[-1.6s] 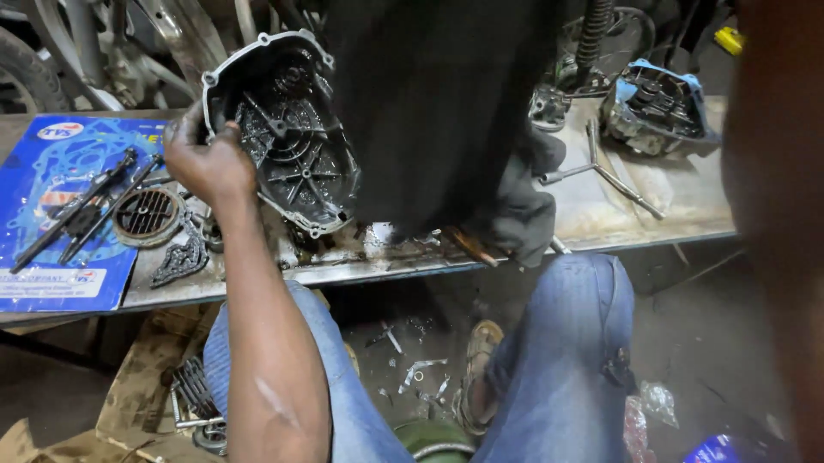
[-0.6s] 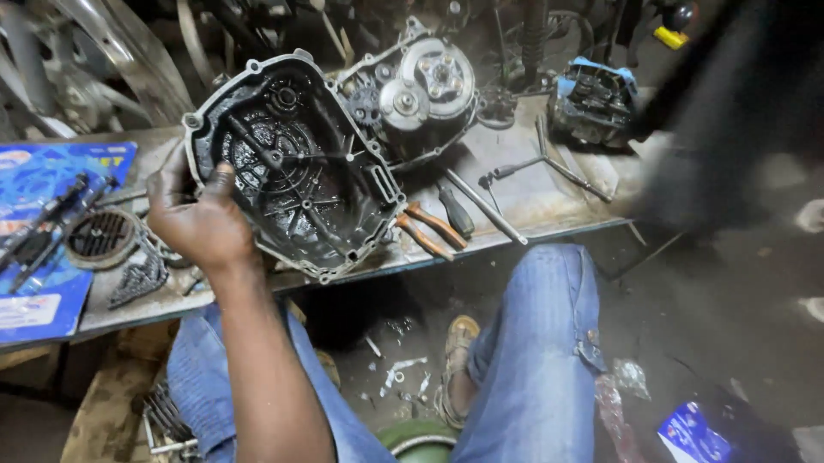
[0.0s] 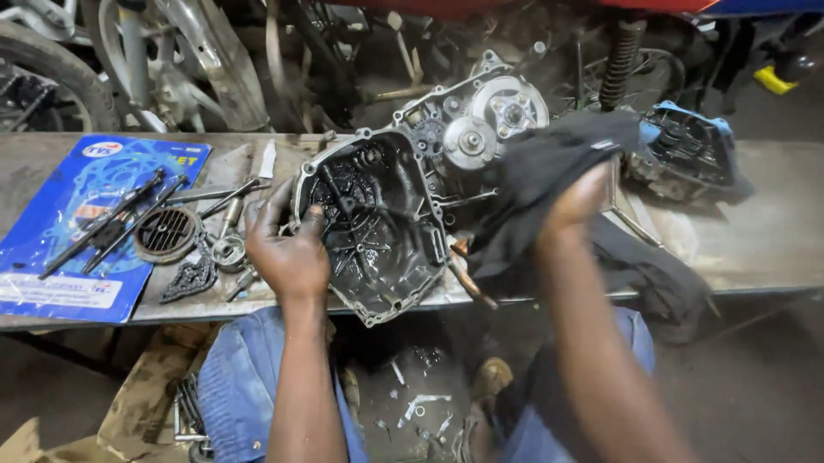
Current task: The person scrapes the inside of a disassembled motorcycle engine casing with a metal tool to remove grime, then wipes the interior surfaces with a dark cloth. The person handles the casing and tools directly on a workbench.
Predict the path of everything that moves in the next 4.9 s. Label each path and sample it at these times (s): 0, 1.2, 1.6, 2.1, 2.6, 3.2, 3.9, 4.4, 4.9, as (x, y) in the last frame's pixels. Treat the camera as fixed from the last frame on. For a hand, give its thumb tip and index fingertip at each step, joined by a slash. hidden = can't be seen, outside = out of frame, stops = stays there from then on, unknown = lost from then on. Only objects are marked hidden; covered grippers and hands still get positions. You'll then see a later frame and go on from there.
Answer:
oily engine casing cover: (369, 225) (359, 226) (347, 212) (350, 219) (347, 223) (346, 217) (347, 215) (351, 213) (373, 226)
dark cloth: (566, 199) (568, 266) (559, 259) (544, 265) (547, 271) (562, 243) (611, 225) (624, 240) (624, 240)
left hand: (322, 212)/(292, 181) (308, 219)/(281, 179) (291, 219)/(259, 183) (304, 221)/(271, 183) (290, 226)/(255, 191) (292, 220)/(254, 191) (294, 221)/(259, 195) (295, 220)/(263, 189) (317, 220)/(291, 180)
right hand: (478, 137)/(452, 139) (444, 208)/(446, 212) (446, 258)/(451, 252) (434, 228)/(440, 228) (461, 270)/(469, 267) (638, 217)/(641, 212) (632, 188)/(648, 171) (579, 239)/(588, 253) (547, 210)/(554, 204)

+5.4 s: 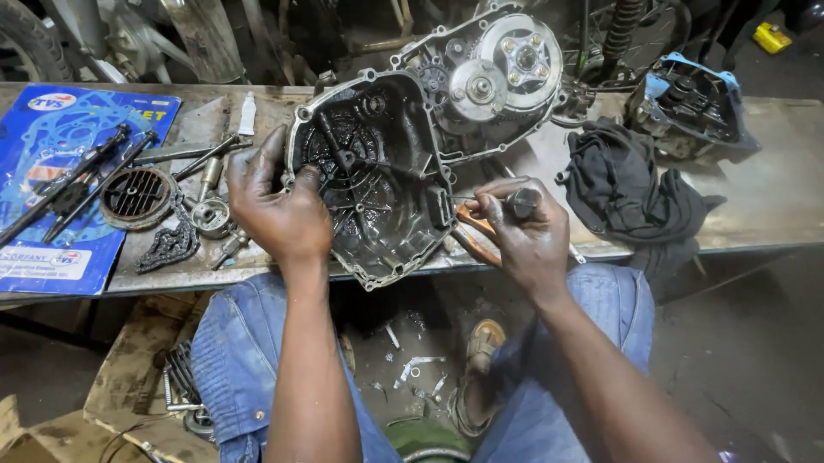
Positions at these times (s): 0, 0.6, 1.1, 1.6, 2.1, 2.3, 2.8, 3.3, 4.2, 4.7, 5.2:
oily engine casing cover: (369, 177) (378, 182) (379, 184) (379, 184) (384, 184) (387, 185) (366, 179) (380, 179) (359, 186) (276, 144) (155, 143)
thin metal scraping tool with dark handle: (505, 203) (491, 213) (493, 212) (538, 195) (433, 193) (429, 196) (402, 201) (376, 205) (371, 228) (365, 205) (360, 186)
left hand: (310, 174)/(280, 129) (317, 172)/(289, 131) (324, 176)/(295, 131) (322, 173)/(296, 130) (330, 170)/(305, 127) (341, 170)/(317, 133) (306, 175)/(274, 134) (329, 173)/(300, 134) (304, 175)/(272, 135) (218, 170)/(141, 138) (121, 208)/outside
right hand: (481, 195)/(486, 197) (467, 206)/(470, 205) (473, 204)/(475, 204) (520, 183)/(515, 200) (449, 229)/(447, 198) (448, 223)/(440, 201) (439, 311)/(425, 302) (383, 234)/(386, 241) (382, 249)/(372, 235) (469, 202)/(477, 202) (372, 186)/(369, 189)

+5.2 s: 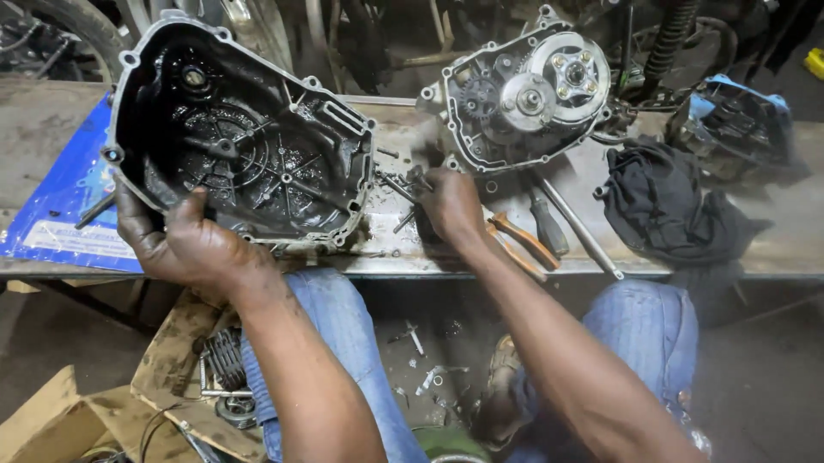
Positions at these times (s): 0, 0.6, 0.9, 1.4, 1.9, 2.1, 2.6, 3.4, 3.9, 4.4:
oily engine casing cover: (238, 139) (306, 143) (360, 150) (370, 152) (365, 152) (366, 152) (367, 151) (380, 154) stops
thin metal scraping tool with dark handle: (406, 190) (436, 203) (465, 204) (528, 204) (465, 229) (457, 233) (444, 271) (468, 229) (463, 282) (446, 221)
left hand: (204, 195)/(110, 172) (258, 185)/(188, 150) (310, 174)/(253, 136) (328, 170)/(279, 132) (322, 166)/(273, 129) (320, 164)/(274, 126) (324, 169)/(279, 127) (327, 172)/(283, 129) (322, 179)/(279, 134) (329, 177)/(289, 132)
right hand: (417, 190)/(414, 194) (446, 222)/(444, 215) (516, 192)/(502, 182) (488, 206)/(495, 213) (470, 259)/(459, 240) (474, 260)/(460, 250) (466, 296)/(459, 297) (482, 236)/(470, 231) (482, 270)/(468, 270) (446, 239)/(446, 224)

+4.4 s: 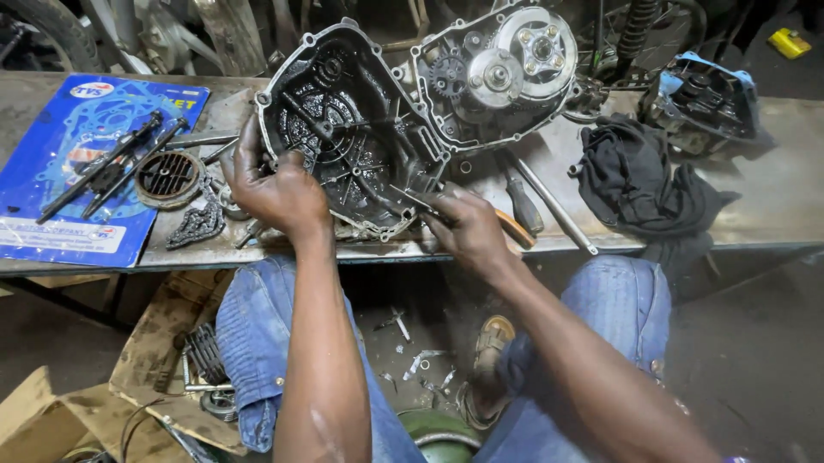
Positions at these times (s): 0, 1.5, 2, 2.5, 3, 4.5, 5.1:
thin metal scraping tool with dark handle: (420, 203) (407, 205) (417, 204) (435, 193) (441, 220) (435, 217) (410, 223)
right hand: (420, 221)/(420, 206) (423, 214)/(418, 206) (430, 220)/(433, 208) (449, 210)/(448, 203) (441, 236)/(448, 227) (438, 231)/(448, 236) (407, 234)/(408, 218)

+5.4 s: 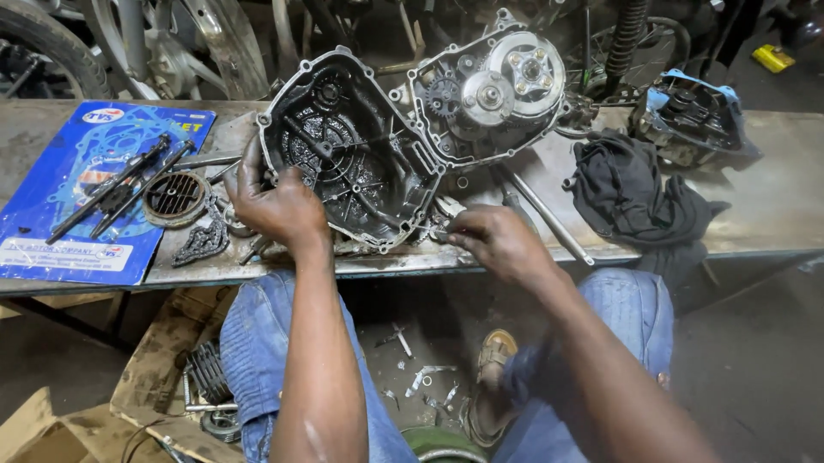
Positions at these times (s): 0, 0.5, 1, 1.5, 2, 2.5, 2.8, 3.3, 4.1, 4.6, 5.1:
thin metal scraping tool with dark handle: (435, 230) (431, 241) (438, 239) (436, 241) (417, 259) (415, 279) (414, 276) (437, 241) (442, 236) (432, 237) (425, 288)
left hand: (296, 175)/(255, 140) (306, 185)/(266, 146) (304, 181)/(261, 146) (309, 184)/(269, 148) (307, 184)/(270, 153) (309, 182)/(270, 147) stops
right hand: (448, 242)/(451, 238) (452, 248)/(451, 251) (449, 255)/(446, 255) (448, 252)/(448, 251) (425, 272)/(427, 282) (411, 278)/(407, 285) (413, 276)/(409, 282) (419, 258)/(427, 246) (443, 243)/(441, 237) (421, 253)/(425, 242) (416, 273)/(413, 279)

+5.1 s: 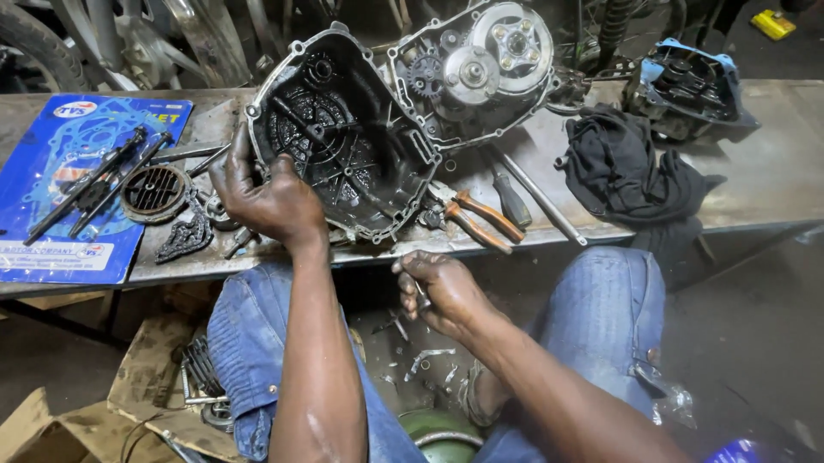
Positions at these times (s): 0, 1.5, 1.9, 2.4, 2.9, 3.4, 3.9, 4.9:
oily engine casing cover: (341, 134) (339, 136) (338, 135) (341, 137) (339, 136) (340, 137) (355, 145) (313, 159)
thin metal scraping tool with dark handle: (412, 277) (417, 215) (428, 218) (410, 212) (427, 218) (414, 210) (412, 217) hidden
left hand: (285, 168)/(241, 131) (283, 165)/(240, 129) (283, 163)/(237, 126) (284, 170)/(241, 133) (284, 169)/(239, 130) (282, 167)/(241, 136) (297, 172)/(265, 138) (280, 195)/(234, 194)
right hand: (403, 261)/(400, 268) (402, 233)/(403, 234) (411, 239)/(410, 238) (392, 227)/(401, 237) (413, 238)/(412, 239) (397, 229)/(401, 234) (404, 233)/(405, 234) (559, 142)/(556, 140)

